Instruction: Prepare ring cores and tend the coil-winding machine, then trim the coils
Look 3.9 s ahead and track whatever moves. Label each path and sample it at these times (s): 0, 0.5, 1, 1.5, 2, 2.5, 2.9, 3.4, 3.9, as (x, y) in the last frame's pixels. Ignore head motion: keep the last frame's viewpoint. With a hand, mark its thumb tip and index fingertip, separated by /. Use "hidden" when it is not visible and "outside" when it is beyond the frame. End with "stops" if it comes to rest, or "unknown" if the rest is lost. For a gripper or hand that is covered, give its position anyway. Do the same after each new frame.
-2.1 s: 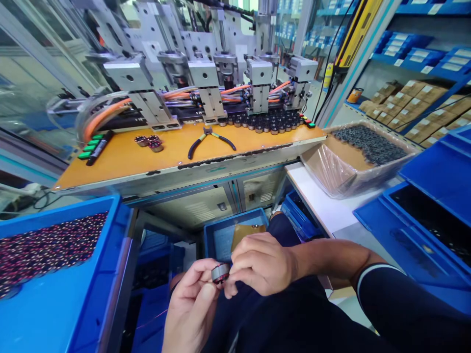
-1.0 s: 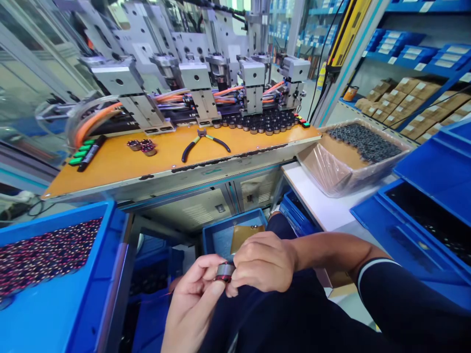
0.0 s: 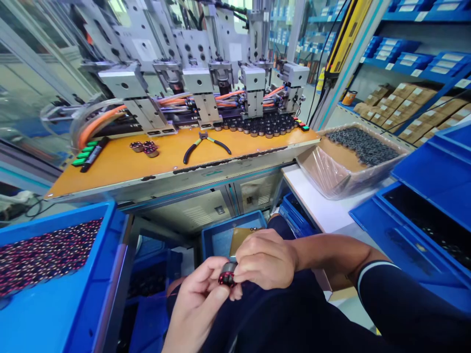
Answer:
ring core coil with red wire: (227, 275) (223, 274) (219, 268) (216, 288) (209, 276) (207, 267) (205, 265) (213, 259) (213, 257)
left hand: (225, 280)/(232, 267) (225, 281)/(222, 269) (225, 296)/(210, 279) (212, 293)/(227, 281) (185, 284)/(216, 267) (214, 276)/(192, 278) (210, 273)/(194, 270) (186, 253)/(192, 246) (218, 266)/(210, 247)
right hand: (239, 282)/(234, 276) (229, 287)/(231, 276) (232, 266)/(236, 269) (227, 294)/(226, 292) (210, 274)/(215, 275) (210, 254)/(220, 259) (205, 282)/(220, 269) (216, 273)/(213, 253) (218, 283)/(215, 260)

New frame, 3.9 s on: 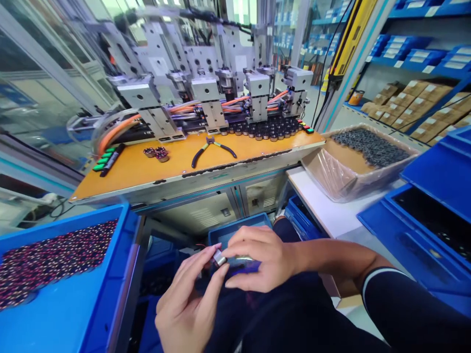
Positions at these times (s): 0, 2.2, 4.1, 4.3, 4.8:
ring core coil with red wire: (219, 258) hidden hidden hidden outside
black and green cutting pliers: (213, 146) (213, 146) (213, 146) (213, 146) (214, 170)
right hand: (225, 283)/(221, 261) outside (181, 154)/(196, 134) (181, 159)/(198, 142) (226, 183)/(213, 165)

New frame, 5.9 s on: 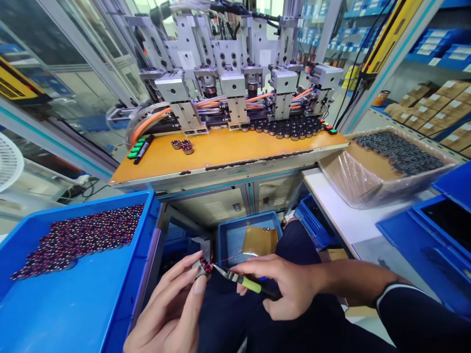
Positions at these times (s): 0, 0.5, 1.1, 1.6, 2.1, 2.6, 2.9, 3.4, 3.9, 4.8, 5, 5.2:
ring core coil with red wire: (204, 268) (202, 268) (205, 272) (198, 279) (206, 279) (203, 279) (202, 280) (204, 277) (205, 276) (49, 332) (66, 283) (63, 274)
black and green cutting pliers: (244, 281) (242, 281) (242, 285) (251, 284) (244, 288) (242, 287) (242, 287) (242, 286) (242, 277) (223, 146) stops
left hand: (205, 278)/(200, 269) (206, 278)/(200, 270) (206, 283)/(202, 276) (206, 290)/(168, 294) (206, 295)/(179, 293) (206, 296)/(177, 295) (206, 296)/(176, 294) (206, 293)/(177, 286) (207, 293)/(178, 284) (49, 335)/(46, 325) (83, 276)/(72, 277) (82, 263)/(74, 266)
right hand: (264, 309)/(227, 273) (264, 314)/(225, 275) (264, 308)/(225, 288) (276, 316)/(235, 275) (270, 321)/(228, 279) (266, 321)/(226, 284) (266, 319)/(230, 296) (265, 320)/(228, 289) (266, 303)/(237, 293) (226, 151)/(226, 144) stops

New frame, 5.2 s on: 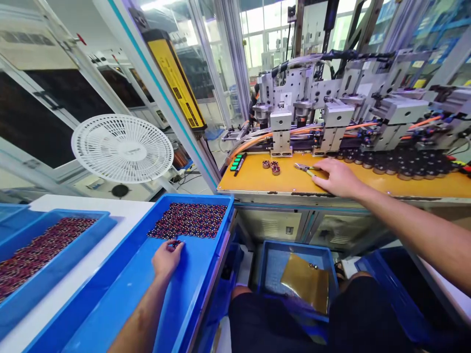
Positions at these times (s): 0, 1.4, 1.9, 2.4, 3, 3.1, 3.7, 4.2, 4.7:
black and green cutting pliers: (310, 172) (313, 171) (313, 173) (323, 174) stops
soft pack of tissues: hidden hidden hidden hidden (307, 346) outside outside outside outside
right hand: (312, 177)/(311, 169) (313, 177)/(313, 172) (311, 177)/(315, 173) (315, 301)/(306, 277) outside outside outside outside outside

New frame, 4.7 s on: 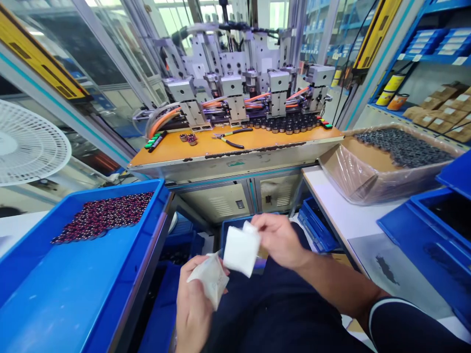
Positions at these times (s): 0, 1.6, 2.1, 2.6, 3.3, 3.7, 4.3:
folded white tissue: (241, 248) (236, 276) (249, 263) (238, 282) (247, 286) (248, 291) (232, 258)
right hand: (246, 241)/(252, 243) (213, 273)/(214, 273) (231, 227)/(216, 251) (219, 256)/(197, 255) (235, 266)/(212, 235) (228, 258)/(213, 233) (232, 277)/(236, 271)

